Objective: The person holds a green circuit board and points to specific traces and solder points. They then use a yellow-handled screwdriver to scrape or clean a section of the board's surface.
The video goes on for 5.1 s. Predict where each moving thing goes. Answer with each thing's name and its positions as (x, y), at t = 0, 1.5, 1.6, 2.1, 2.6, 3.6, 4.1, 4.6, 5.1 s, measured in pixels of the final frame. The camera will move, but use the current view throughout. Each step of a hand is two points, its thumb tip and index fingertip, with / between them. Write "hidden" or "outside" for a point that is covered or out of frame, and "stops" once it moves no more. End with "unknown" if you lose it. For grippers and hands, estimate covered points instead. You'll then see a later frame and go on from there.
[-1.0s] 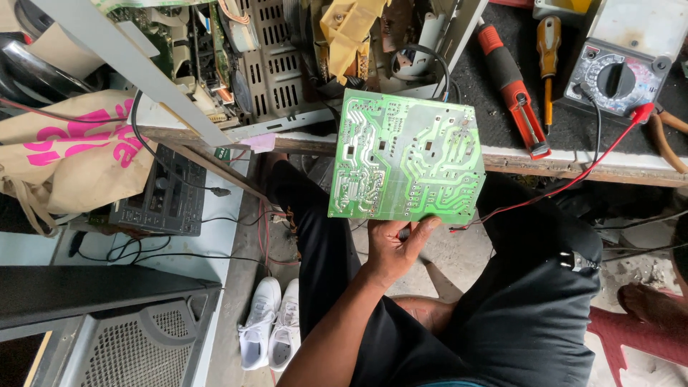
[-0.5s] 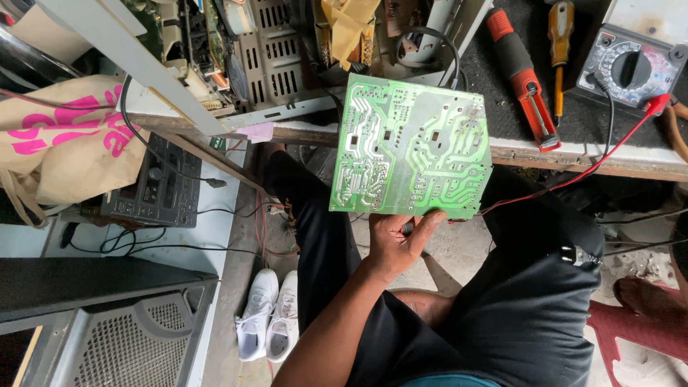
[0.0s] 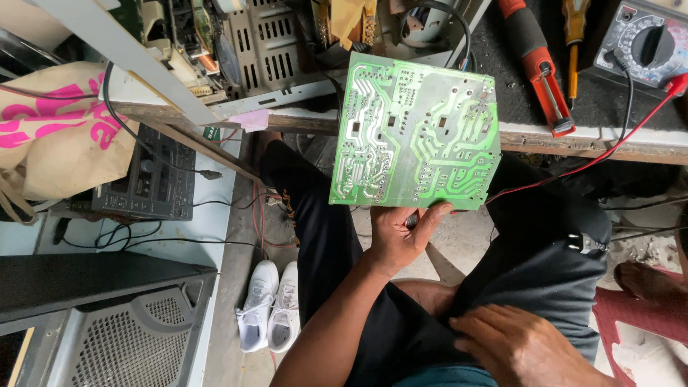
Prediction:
left hand: (447, 207)/(425, 225) (443, 215)/(419, 233) (440, 219)/(415, 222) (446, 205)/(420, 232) (447, 212)/(414, 235) (447, 211)/(423, 230) (449, 212)/(423, 231) (448, 213)/(427, 229) (436, 213)/(422, 232)
right hand: (462, 347)/(461, 330) (380, 248)/(387, 202) (382, 247)/(395, 196) (377, 287)/(371, 256) (375, 308)/(370, 283) (390, 313)/(397, 326) (390, 312)/(397, 325) (390, 313)/(397, 325) (422, 312)/(419, 311)

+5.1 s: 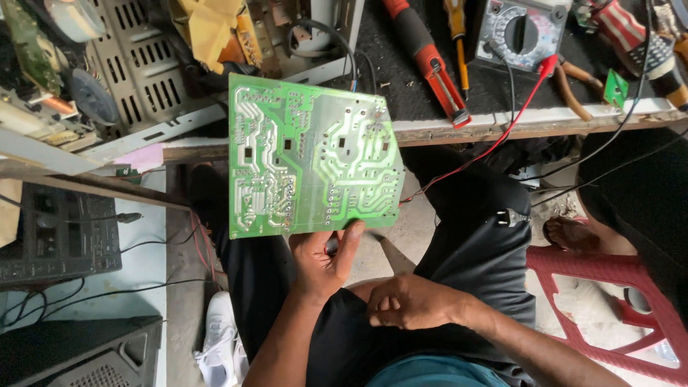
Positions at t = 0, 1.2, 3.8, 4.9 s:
green circuit board: (312, 157) (301, 167) (297, 173) (283, 163)
yellow-handled screwdriver: (458, 31) (458, 31) (473, 240) (318, 294)
spool of solder wire: hidden (392, 289) (364, 63) (364, 63)
left hand: (356, 223)/(348, 245) (321, 244)/(318, 245) (286, 260)/(267, 252) (282, 275)/(260, 256)
right hand: (371, 318)/(370, 317) (397, 306)/(402, 281) (474, 255)/(428, 232) (270, 284)/(272, 275)

